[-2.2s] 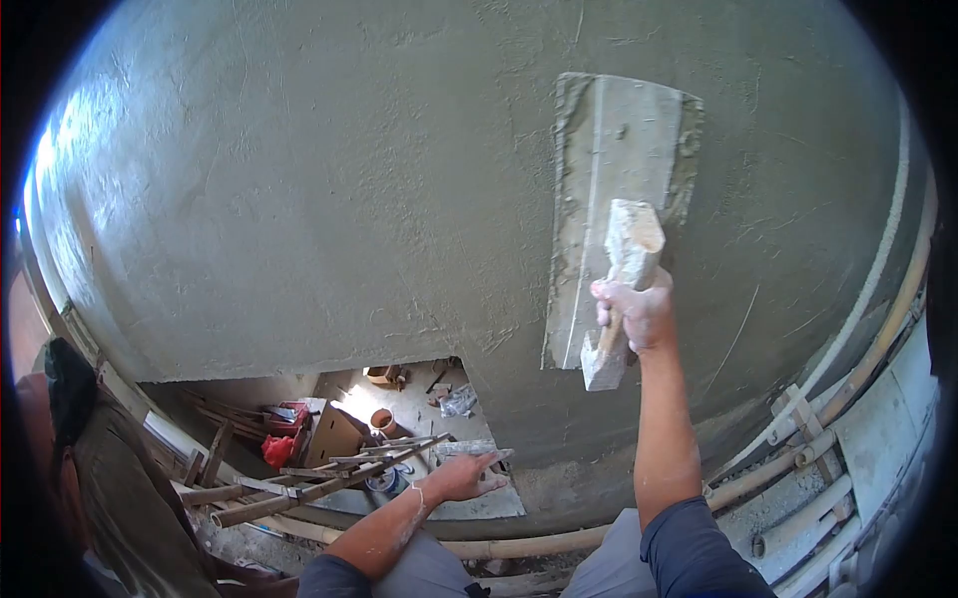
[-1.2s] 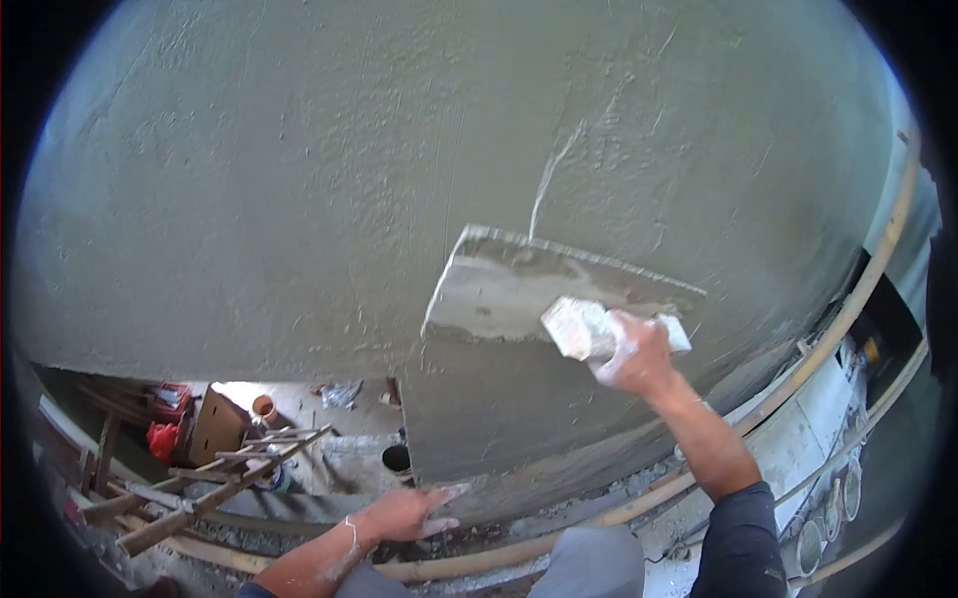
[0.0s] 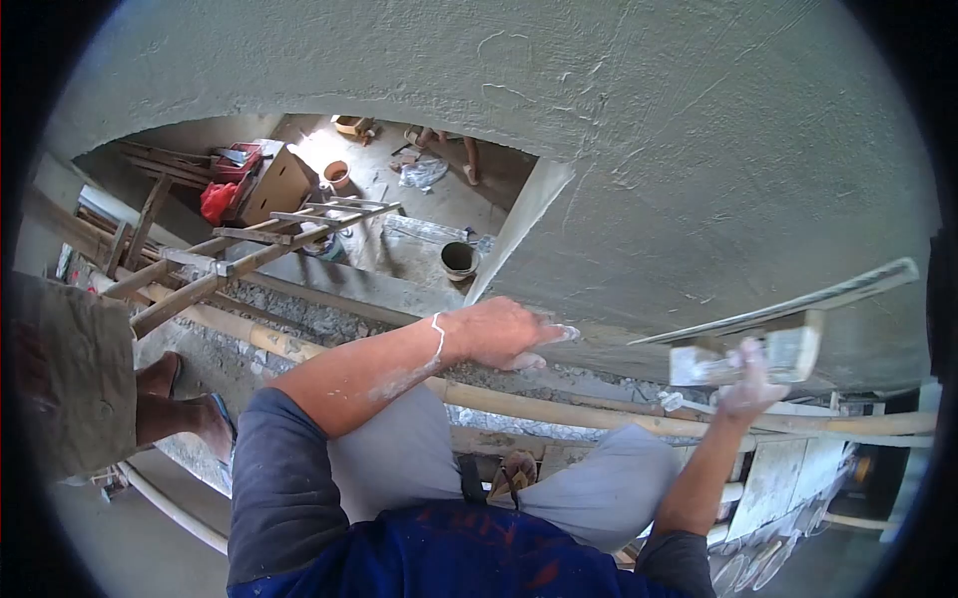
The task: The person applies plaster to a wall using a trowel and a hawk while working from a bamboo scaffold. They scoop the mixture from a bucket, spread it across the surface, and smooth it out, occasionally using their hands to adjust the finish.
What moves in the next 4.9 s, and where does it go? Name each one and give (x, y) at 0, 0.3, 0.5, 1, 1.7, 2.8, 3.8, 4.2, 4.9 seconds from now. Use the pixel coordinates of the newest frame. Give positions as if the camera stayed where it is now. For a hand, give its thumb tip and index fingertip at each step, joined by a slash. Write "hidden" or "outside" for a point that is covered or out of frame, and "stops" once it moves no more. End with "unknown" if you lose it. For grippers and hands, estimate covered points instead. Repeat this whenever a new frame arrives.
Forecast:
large plastering trowel with wooden handle: (771, 326) (742, 336) (759, 338) (759, 381) (685, 340) (709, 336) (766, 259) (819, 334) (829, 319)
left hand: (542, 365)/(564, 330) (529, 362)/(545, 327) (541, 366)/(556, 328) (517, 366)/(537, 326) (456, 359)/(464, 315) (454, 344)/(469, 297) (480, 362)/(508, 314) (507, 395)/(538, 341) (537, 380)/(552, 326)
right hand: (755, 346)/(791, 330) (717, 363)/(726, 348) (739, 372)/(733, 362) (770, 390)/(767, 387) (688, 343)/(688, 347) (700, 349)/(708, 343) (802, 275)/(803, 286) (874, 367)/(867, 324) (811, 348)/(826, 339)

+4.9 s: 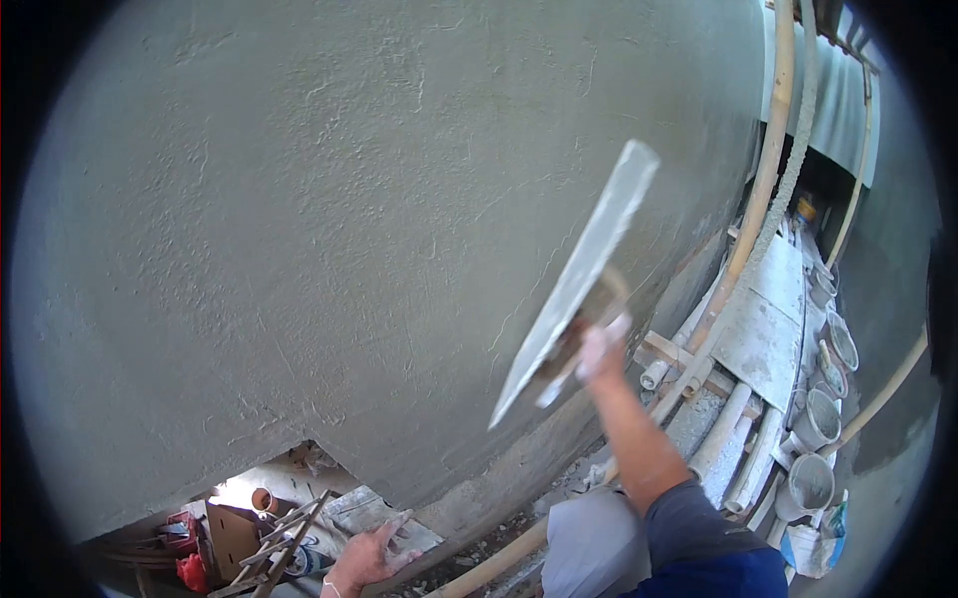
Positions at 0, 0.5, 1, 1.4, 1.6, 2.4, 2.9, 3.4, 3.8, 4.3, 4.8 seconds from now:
large plastering trowel with wooden handle: (576, 284) (638, 217) (549, 129) (303, 318) (569, 284) (303, 347) (478, 334) (485, 362) (508, 334) (440, 344) (471, 311)
left hand: (420, 557)/(402, 520) (416, 543)/(400, 512) (400, 543)/(392, 510) (410, 542)/(402, 506) (403, 555)/(392, 515) (418, 544)/(412, 510) (346, 521)/(325, 494) (273, 558)/(256, 541) outside outside outside
right hand: (587, 320)/(597, 293) (650, 208)/(649, 212) (563, 140)/(571, 134) (408, 328)/(422, 294) (580, 293)/(588, 288) (366, 409)/(370, 366) (504, 363)/(515, 326) (472, 387)/(521, 344) (513, 363)/(574, 336) (410, 325)/(447, 296) (374, 239)/(476, 167)

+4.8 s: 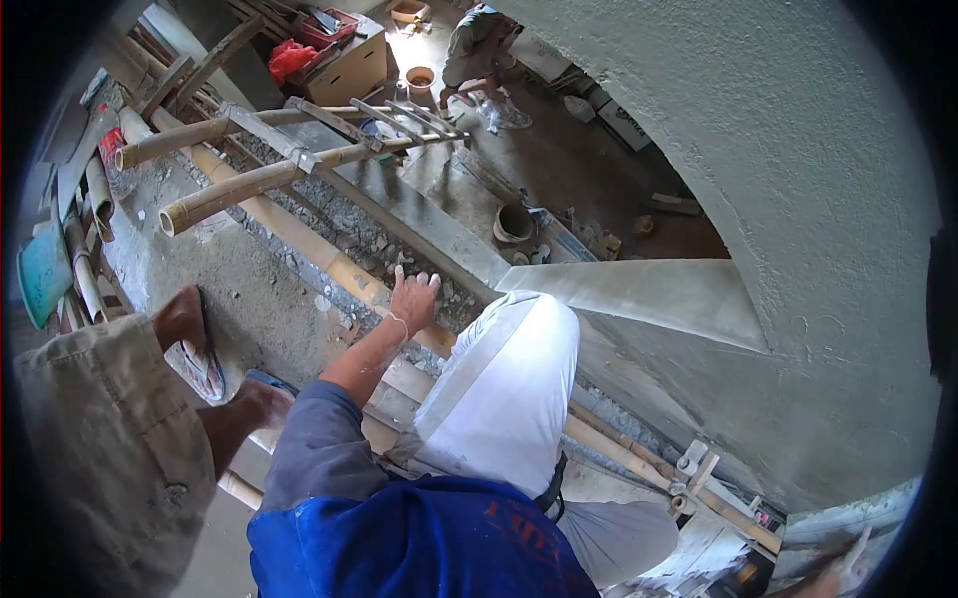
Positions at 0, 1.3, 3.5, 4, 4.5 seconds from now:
large plastering trowel with wooden handle: (838, 535) (854, 511) hidden hidden (831, 513)
left hand: (434, 298)/(430, 277) (377, 245)/(369, 222) unknown

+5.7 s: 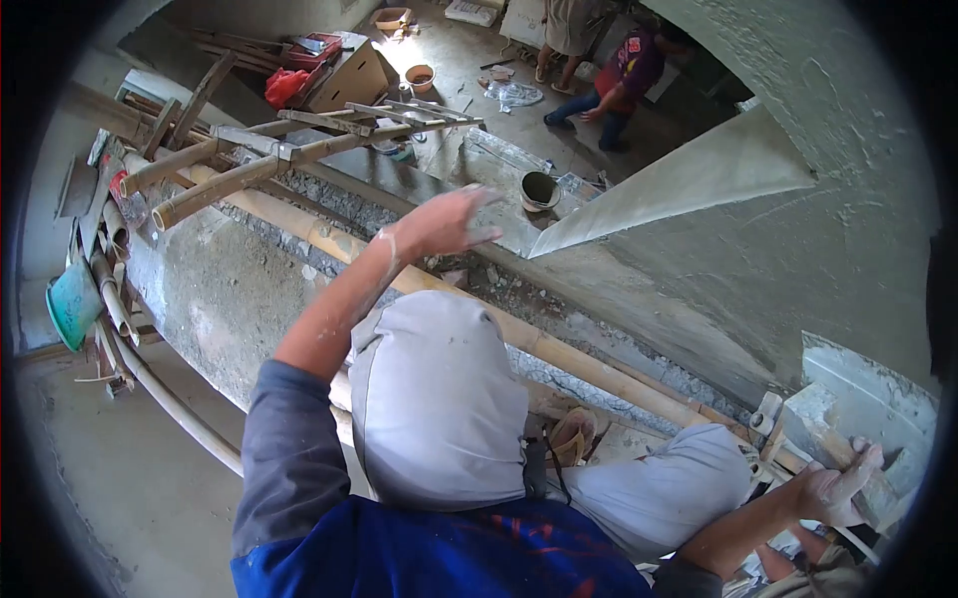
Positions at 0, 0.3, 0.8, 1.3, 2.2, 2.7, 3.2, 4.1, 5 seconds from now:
large plastering trowel with wooden handle: (853, 419) (843, 404) (844, 411) (839, 410) (927, 360) (923, 373) (827, 372) (820, 365) (863, 377)
left hand: (497, 235)/(498, 195) (644, 263)/(653, 212) (655, 323)/(628, 293) (597, 291)/(598, 276) (564, 278)/(580, 247) (575, 282)/(586, 247) (549, 245)/(566, 223) (551, 247)/(566, 221) (523, 242)/(537, 214)
right hand: (874, 449)/(885, 457) (866, 438)/(870, 438) (865, 443)/(867, 442) (864, 445)/(865, 442) (847, 426)/(864, 436) (867, 431)/(876, 430) (819, 400)/(842, 392) (818, 399)/(835, 380) (826, 404)/(844, 384)

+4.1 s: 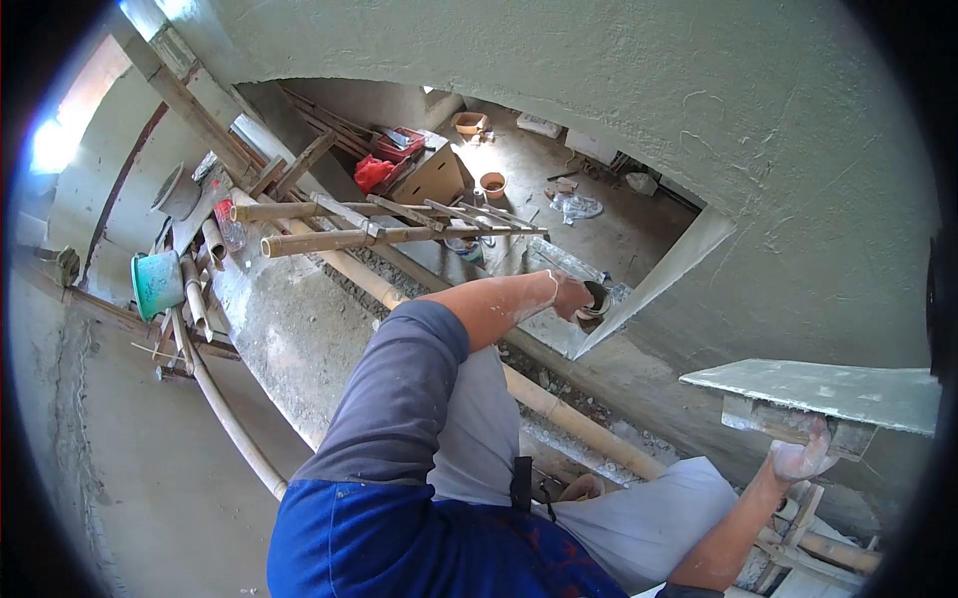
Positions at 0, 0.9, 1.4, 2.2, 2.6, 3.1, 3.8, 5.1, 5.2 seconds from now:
large plastering trowel with wooden handle: (805, 401) (844, 393) (871, 352) (860, 382) (858, 378) (860, 383) (867, 375) (877, 375) (878, 374)
right hand: (807, 434)/(824, 412) (804, 427)/(824, 406) (817, 419)/(843, 389) (829, 404)/(840, 393) (829, 397)/(838, 384) (835, 396)/(843, 386) (834, 399)/(841, 389) (840, 411)/(848, 396) (842, 414)/(850, 399)

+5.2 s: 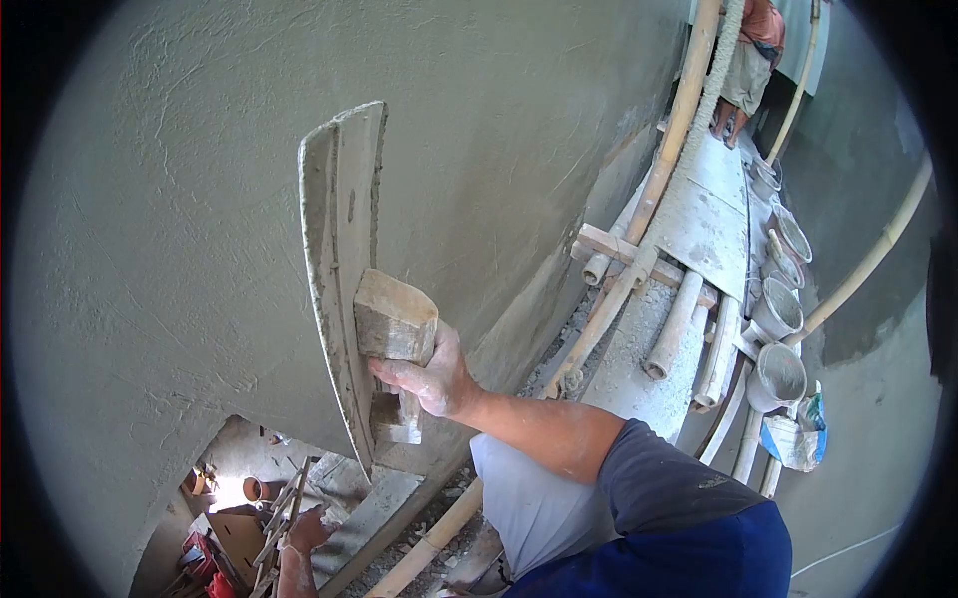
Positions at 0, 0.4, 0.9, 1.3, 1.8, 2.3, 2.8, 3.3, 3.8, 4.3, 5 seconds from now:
large plastering trowel with wooden handle: (356, 292) (361, 292) (359, 299) (361, 295) (377, 311) (357, 329) (371, 345) (382, 347) (382, 346) (376, 352) (375, 349)
right hand: (379, 364)/(378, 335) (379, 369)/(377, 342) (375, 375)/(372, 343) (375, 369)/(375, 338) (381, 374)/(379, 354) (366, 384)/(366, 358) (382, 371)/(382, 309) (402, 356)/(395, 318) (405, 350)/(395, 317) (395, 362)/(383, 326) (393, 350)/(383, 324)

